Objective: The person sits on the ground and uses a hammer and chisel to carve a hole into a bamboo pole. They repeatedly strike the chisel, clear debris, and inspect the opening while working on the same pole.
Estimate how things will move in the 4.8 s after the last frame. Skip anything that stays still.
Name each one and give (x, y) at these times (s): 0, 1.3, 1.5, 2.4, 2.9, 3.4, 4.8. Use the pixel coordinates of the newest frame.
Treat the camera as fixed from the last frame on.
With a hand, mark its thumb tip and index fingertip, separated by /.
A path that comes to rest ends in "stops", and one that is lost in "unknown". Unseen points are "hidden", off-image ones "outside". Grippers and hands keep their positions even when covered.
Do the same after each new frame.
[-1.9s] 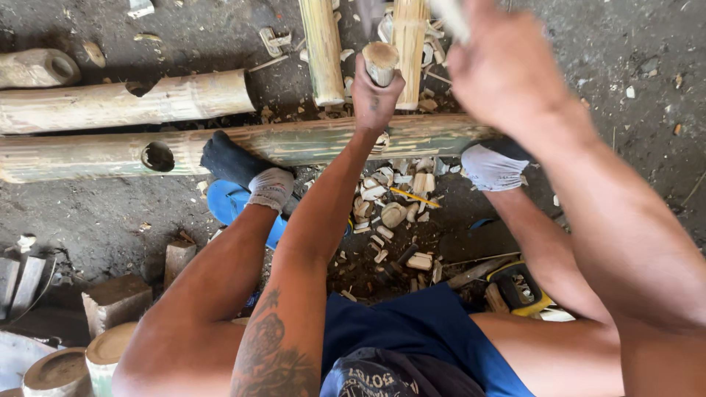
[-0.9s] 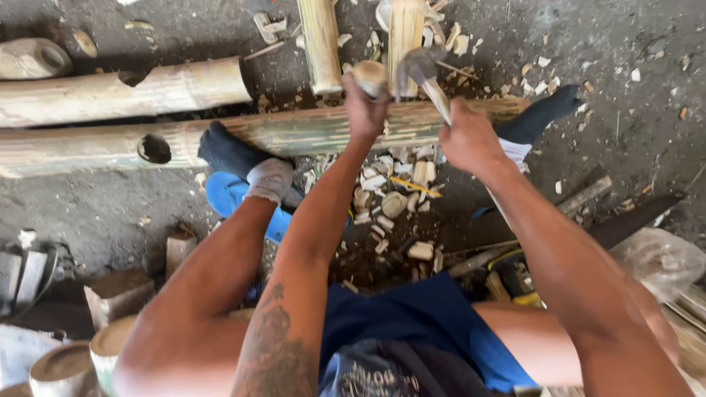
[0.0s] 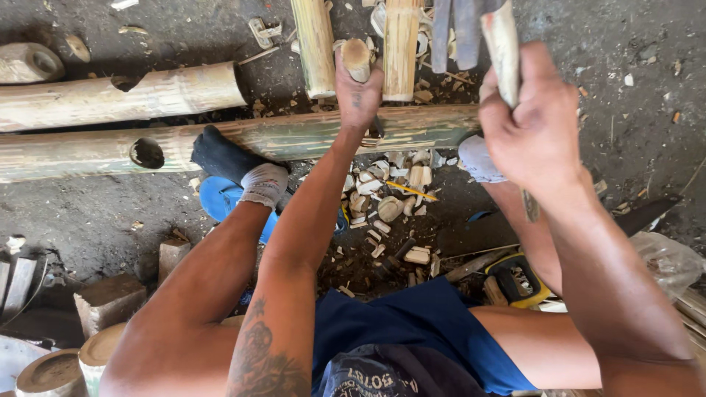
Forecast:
claw hammer with wooden handle: (500, 46) (413, 108) (427, 122) (439, 105) (434, 88) (476, 85) (452, 119)
wooden-handled chisel: (357, 68) (385, 110) (383, 104) (375, 104) (380, 100) (388, 108) (377, 90)
left hand: (379, 65)/(366, 49) (409, 114)/(398, 94) (400, 107)/(384, 86) (404, 103)/(397, 85) (408, 100)/(398, 79) (406, 115)/(401, 89) (403, 92)/(394, 78)
right hand: (501, 92)/(502, 81) (433, 135)/(439, 115) (438, 159)/(445, 141) (449, 138)/(458, 121) (448, 120)/(458, 97) (460, 112)/(470, 79) (459, 152)/(463, 142)

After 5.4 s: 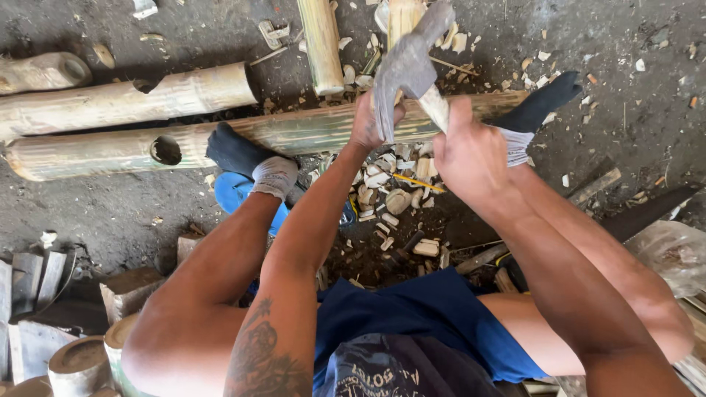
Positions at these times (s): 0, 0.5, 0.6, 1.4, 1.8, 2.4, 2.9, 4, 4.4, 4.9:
claw hammer with wooden handle: (431, 103) (435, 123) (403, 129) (441, 112) (440, 102) (351, 84) (389, 101) (448, 96) (439, 77) (389, 92)
wooden-handled chisel: (375, 108) (374, 108) (372, 104) (347, 72) (336, 87) (339, 109) (374, 112) (351, 102) (354, 97) (364, 105)
left hand: (402, 103)/(401, 91) (398, 111)/(401, 97) (401, 113)/(400, 96) (374, 65)/(358, 55) (361, 78)/(352, 75) (368, 102)/(355, 90) (397, 113)/(383, 97) (373, 96)/(365, 90) (386, 97)/(373, 81) (393, 103)/(388, 94)
right hand: (442, 133)/(451, 114) (437, 139)/(448, 125) (427, 148)/(434, 133) (447, 144)/(450, 131) (444, 133)/(449, 121) (388, 112)/(389, 93) (406, 131)/(414, 109) (459, 131)/(467, 114) (454, 110)/(461, 93) (425, 115)/(427, 103)

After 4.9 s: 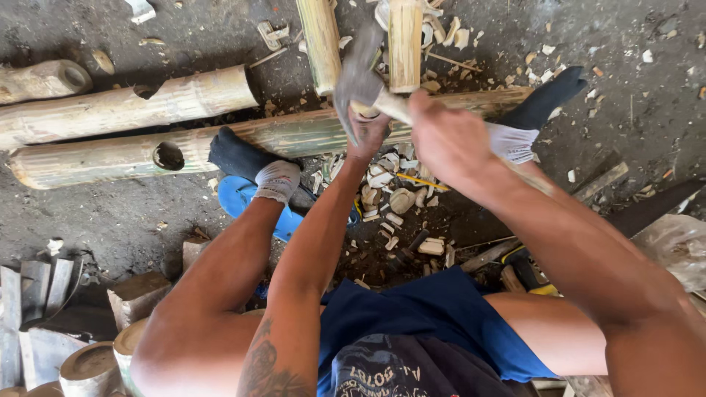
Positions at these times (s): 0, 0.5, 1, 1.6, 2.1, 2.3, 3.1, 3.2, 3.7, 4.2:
claw hammer with wooden handle: (389, 104) (411, 137) (431, 129) (390, 116) (392, 122) (423, 110) (464, 165) (471, 179) (463, 197) (462, 203)
wooden-handled chisel: (365, 114) (361, 108) (356, 102) (361, 125) (348, 107) (381, 114) (399, 152) (404, 193) (405, 182) (409, 174)
left hand: (394, 111)/(389, 103) (406, 130)/(389, 112) (383, 101)/(368, 89) (386, 121)/(375, 107) (376, 113)/(368, 107) (385, 105)/(383, 95) (400, 165)/(406, 142) (399, 197)/(420, 178) (405, 197)/(419, 167) (416, 184)/(417, 155)
right hand: (426, 126)/(427, 114) (431, 153)/(438, 139) (439, 157)/(445, 142) (423, 141)/(426, 117) (416, 156)/(420, 129) (443, 142)/(447, 128) (449, 177)/(463, 172) (454, 187)/(466, 184) (457, 207)/(465, 205) (459, 214)/(458, 203)

